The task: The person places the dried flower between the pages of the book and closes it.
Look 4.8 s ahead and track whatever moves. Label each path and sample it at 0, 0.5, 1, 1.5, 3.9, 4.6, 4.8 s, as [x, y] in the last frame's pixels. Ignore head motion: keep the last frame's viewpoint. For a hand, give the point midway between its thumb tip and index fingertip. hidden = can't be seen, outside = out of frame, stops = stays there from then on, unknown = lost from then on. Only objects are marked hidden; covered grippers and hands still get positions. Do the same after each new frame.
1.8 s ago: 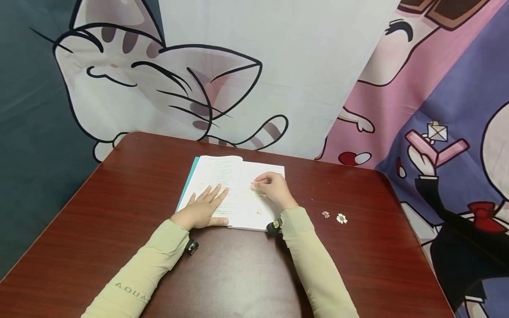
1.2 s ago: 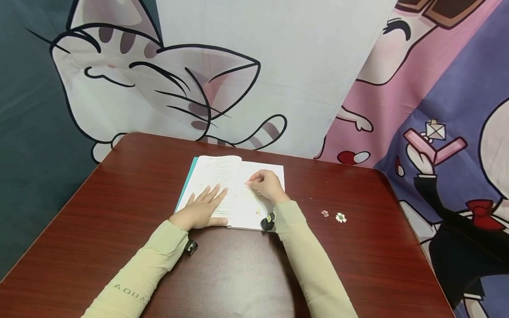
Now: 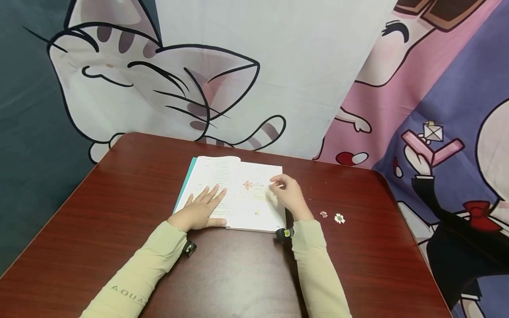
right hand: [271, 185] [281, 191] [282, 192] [284, 189] [231, 189] stops

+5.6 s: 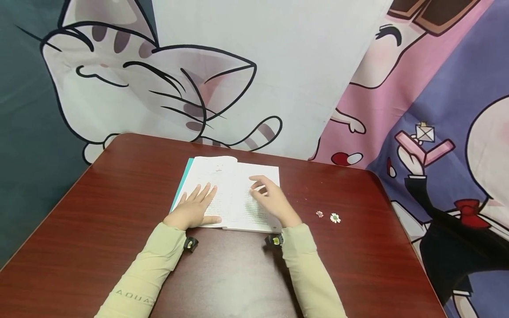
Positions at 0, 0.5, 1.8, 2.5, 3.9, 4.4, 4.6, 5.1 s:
small mauve dried flower: [320, 214] hidden [318, 213] [313, 211] [260, 192] [250, 184] [248, 183] [245, 181]
right hand: [249, 185] [288, 186] [320, 216] [316, 214] [262, 194] [252, 185] [250, 183] [246, 181]

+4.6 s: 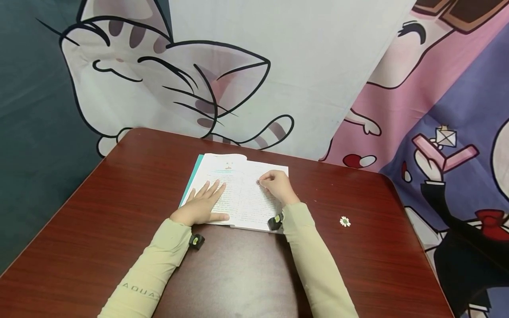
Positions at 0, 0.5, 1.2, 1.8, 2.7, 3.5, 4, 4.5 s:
right hand: [259, 182] [256, 180] [266, 183] [288, 189] [289, 185] [268, 183] [244, 187] [236, 191]

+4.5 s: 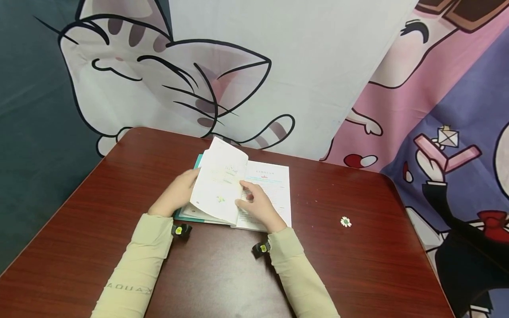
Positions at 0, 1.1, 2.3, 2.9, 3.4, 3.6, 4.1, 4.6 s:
left hand: [204, 172] [228, 200] [226, 202] unknown
right hand: [237, 191] [238, 191] [287, 187] [324, 200] [339, 214] [342, 219] [344, 223] [343, 224]

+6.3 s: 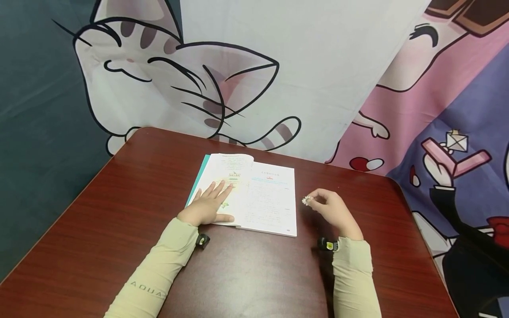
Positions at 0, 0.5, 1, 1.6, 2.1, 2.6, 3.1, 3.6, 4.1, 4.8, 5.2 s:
book with teal illustrated cover: [245, 193] [245, 193] [245, 193] [245, 193] [245, 193] [245, 193] [245, 193] [247, 192] [247, 191] [245, 187] [257, 186]
white dried daisy: [306, 201] [289, 194] [271, 189] [258, 188] [258, 189] [258, 190] [258, 190] [258, 190] [258, 190] [258, 190] hidden
right hand: [307, 203] [289, 196] [271, 190] [258, 189] [258, 190] [259, 189] [260, 189] [238, 207] [238, 208] [237, 206] [250, 184]

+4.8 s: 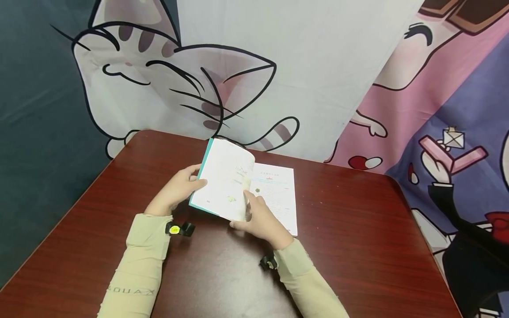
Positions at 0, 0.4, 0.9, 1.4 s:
book with teal illustrated cover: [245, 187] [256, 187] [267, 189] hidden
left hand: [204, 173] [230, 172] [260, 199] unknown
right hand: [237, 206] [249, 185] [279, 173] unknown

